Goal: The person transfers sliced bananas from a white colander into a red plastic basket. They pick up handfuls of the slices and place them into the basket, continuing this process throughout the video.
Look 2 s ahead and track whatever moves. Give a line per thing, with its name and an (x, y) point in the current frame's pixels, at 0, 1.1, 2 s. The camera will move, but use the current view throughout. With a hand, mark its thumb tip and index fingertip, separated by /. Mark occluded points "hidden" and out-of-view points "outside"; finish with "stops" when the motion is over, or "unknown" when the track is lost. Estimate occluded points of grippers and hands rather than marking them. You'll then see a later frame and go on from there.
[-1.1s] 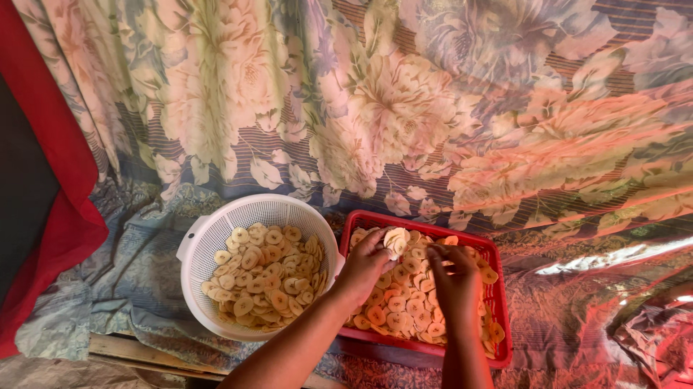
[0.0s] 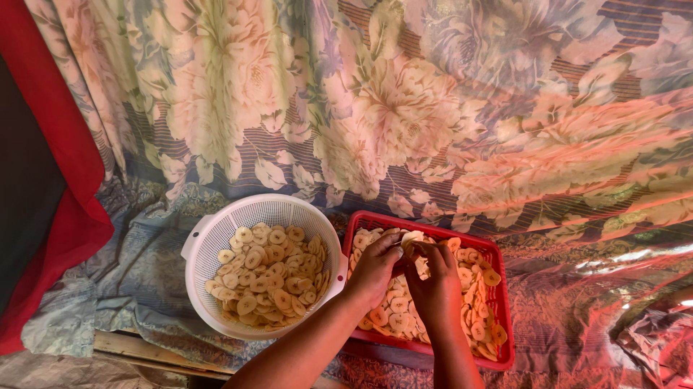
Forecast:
right hand: (409, 263)/(418, 245) (443, 249)/(444, 243) (408, 262)/(417, 245)

